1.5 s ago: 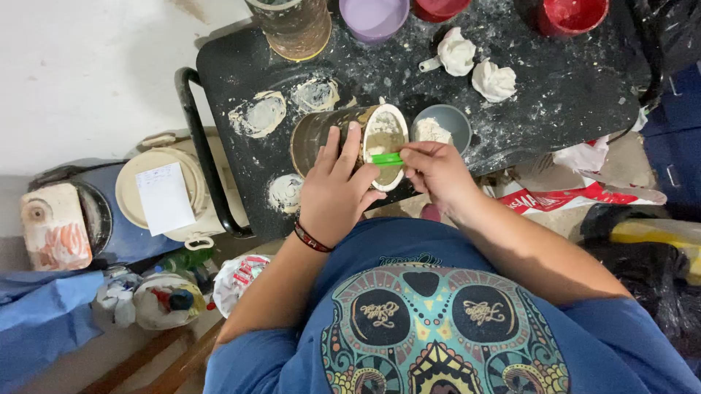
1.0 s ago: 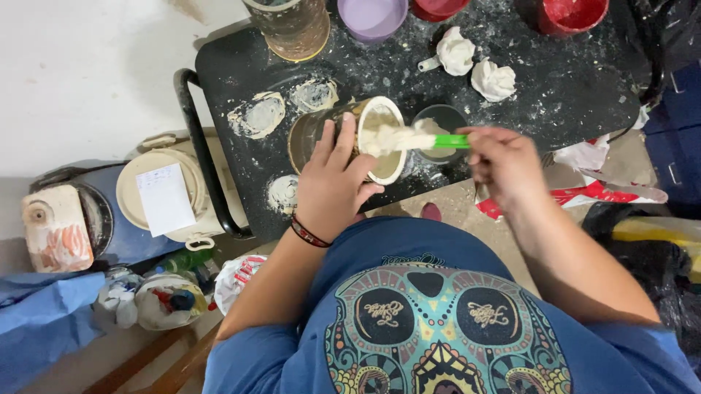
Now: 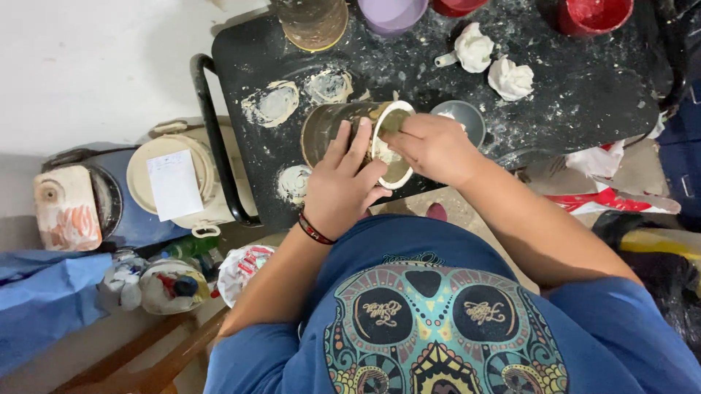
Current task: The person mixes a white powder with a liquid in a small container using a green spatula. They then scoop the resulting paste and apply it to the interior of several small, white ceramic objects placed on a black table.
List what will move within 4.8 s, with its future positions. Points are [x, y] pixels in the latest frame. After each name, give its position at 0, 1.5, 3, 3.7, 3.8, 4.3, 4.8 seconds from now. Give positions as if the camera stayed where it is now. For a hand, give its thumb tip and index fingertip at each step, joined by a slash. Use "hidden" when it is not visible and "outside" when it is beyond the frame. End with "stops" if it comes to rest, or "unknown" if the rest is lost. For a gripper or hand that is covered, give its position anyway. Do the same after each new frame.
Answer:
brown cylindrical powder container with cream rim: [358, 139] [359, 127] [359, 137] [351, 129] [351, 130] [290, 106] [219, 20]
green spatula: hidden [491, 120] [443, 131] [481, 136] [480, 132] [461, 131] [461, 131]
small gray mixing cup: [460, 123] [460, 123] [460, 123] [460, 123] [460, 123] [460, 123] [409, 133]
left hand: [390, 191]/[379, 166] [393, 178]/[374, 154] [390, 185]/[375, 162] [366, 175]/[344, 152] [365, 174]/[342, 152] [302, 147]/[273, 130] [229, 37]/[203, 37]
right hand: [388, 139]/[388, 139] [516, 116]/[507, 111] [475, 128]/[468, 121] [485, 155]/[481, 146] [486, 150]/[485, 138] [503, 114]/[492, 120] [444, 125]/[440, 126]

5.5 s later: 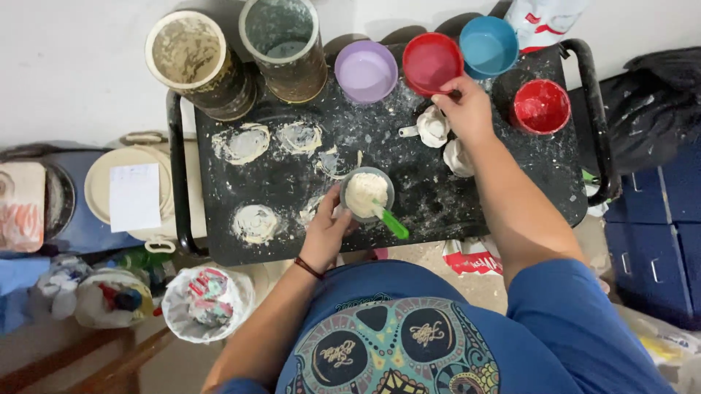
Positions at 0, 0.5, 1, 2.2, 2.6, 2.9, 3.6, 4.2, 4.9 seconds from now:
green spatula: [390, 221] [390, 221] [390, 221] [390, 221] [390, 221] [390, 221] [372, 223] [354, 224] [384, 195]
red plastic bowl of liquid: [433, 63] [438, 159] [415, 197] [427, 186] [429, 85] [416, 65] [413, 84] stops
left hand: [347, 209]/[339, 185] [346, 190]/[349, 172] [337, 221]/[337, 189] [339, 228]/[339, 197] [322, 235]/[335, 224] [314, 230]/[321, 221] [366, 225]/[358, 159] [375, 223]/[368, 162] [371, 219]/[366, 163]
right hand: [432, 97]/[442, 88] [443, 191]/[459, 177] [424, 224]/[441, 218] [437, 212]/[453, 211] [431, 117]/[442, 120] [419, 91]/[427, 89] [386, 215]/[384, 201] [373, 217]/[367, 210] [385, 196]/[383, 189]

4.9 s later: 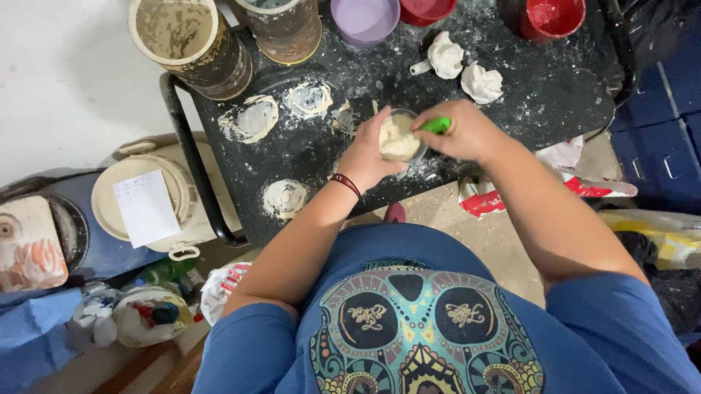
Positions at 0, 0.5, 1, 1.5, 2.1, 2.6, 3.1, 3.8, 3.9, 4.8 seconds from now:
green spatula: [429, 127] [428, 139] [416, 143] [423, 153] stops
red plastic bowl of liquid: [427, 9] [427, 9] [427, 9] [427, 9] outside [461, 96] [457, 121] [455, 120] [455, 120] outside
left hand: [406, 166]/[388, 110] [409, 167]/[389, 111] [411, 162]/[391, 115] [403, 170]/[389, 106] [370, 212]/[351, 172] [393, 209]/[375, 162] [393, 215]/[377, 167] [391, 216]/[374, 166] [390, 216]/[374, 166] [363, 215]/[341, 175]
right hand: [416, 138]/[412, 133] [411, 153]/[410, 146] [403, 154]/[402, 147] [446, 108]/[411, 95] [438, 28]/[447, 23] [464, 134]/[481, 121] [463, 150]/[481, 140] [463, 149]/[482, 141] [463, 147]/[483, 140] [429, 21]/[438, 25]

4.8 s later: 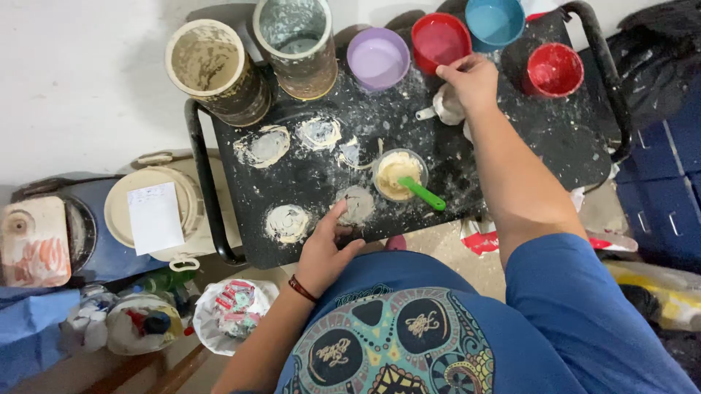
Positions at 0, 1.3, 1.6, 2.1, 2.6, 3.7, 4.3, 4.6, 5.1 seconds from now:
green spatula: [421, 193] [416, 181] [438, 179] [424, 186] [415, 181] [405, 172] [428, 181] [427, 166] hidden
small gray mixing cup: [400, 175] [402, 170] [403, 170] [407, 171] [404, 167] [419, 195] [403, 168] [415, 178] [408, 171]
left hand: [361, 243]/[344, 202] [414, 206]/[398, 147] [410, 203]/[395, 146] [409, 197]/[401, 150] [412, 198]/[400, 147] [403, 180]/[417, 157] [382, 153]/[384, 131] [387, 160]/[405, 144] [383, 154]/[397, 148]
right hand: [439, 68]/[447, 72] [399, 190]/[395, 185] [418, 188]/[416, 182] [411, 189]/[410, 183] [393, 188]/[396, 181] [422, 156]/[412, 158] [448, 189]/[461, 192] [443, 170]/[456, 171] [446, 201]/[443, 208]

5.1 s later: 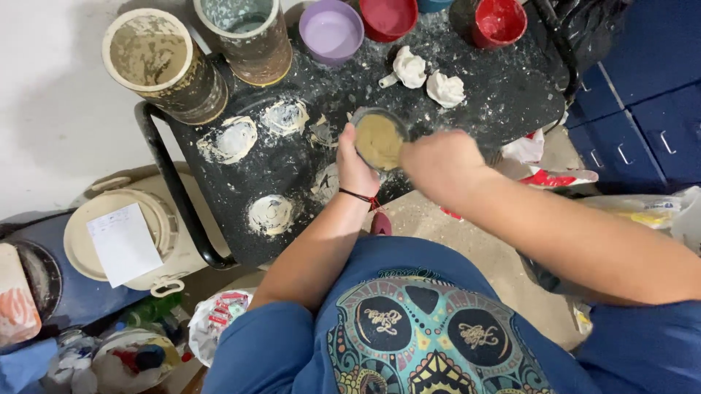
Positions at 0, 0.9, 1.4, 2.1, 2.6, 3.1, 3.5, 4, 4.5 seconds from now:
green spatula: hidden hidden [442, 114] [435, 119] [429, 122] [478, 130] [472, 136] [485, 138] [519, 111]
small gray mixing cup: [379, 139] [397, 127] [426, 117] [420, 101] [399, 106] [421, 119] [478, 120] [473, 127] [486, 124]
left hand: [351, 125]/[364, 118] [361, 113]/[375, 111] [380, 107]/[393, 107] [381, 92]/[393, 93] [363, 94]/[380, 94] [382, 103]/[399, 101] [424, 105]/[432, 103] [416, 126]/[424, 110] [392, 97]/[384, 74]
right hand: [422, 159]/[420, 166] [431, 145]/[430, 157] [474, 106]/[473, 122] [448, 114]/[449, 128] [447, 126]/[454, 124] [505, 130]/[487, 124] [494, 134]/[496, 152] [496, 137]/[476, 158] [535, 112]/[503, 133]

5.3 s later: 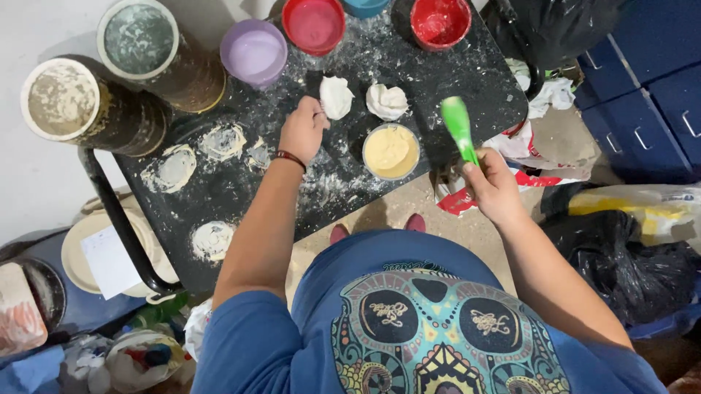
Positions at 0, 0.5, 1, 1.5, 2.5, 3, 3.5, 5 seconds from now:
green spatula: [460, 131] [427, 148] [429, 165] [446, 140] [452, 166] [450, 151] [427, 137] [430, 131]
white flower-shaped mold with handle: [335, 97] [332, 145] [356, 151] [371, 148] [387, 153] [377, 154] [380, 167] [383, 168]
left hand: [322, 115]/[319, 113] [326, 167]/[329, 161] [352, 172]/[353, 165] [362, 164]/[367, 163] [375, 173]/[381, 175] [363, 173]/[370, 172] [370, 181]/[376, 179] [369, 183]/[376, 182]
right hand: [469, 166]/[467, 166] [437, 152]/[439, 141] [438, 161]/[433, 157] [473, 137]/[468, 131] [459, 180]/[459, 165] [461, 161]/[458, 149] [422, 135]/[424, 133] [423, 127]/[426, 128]

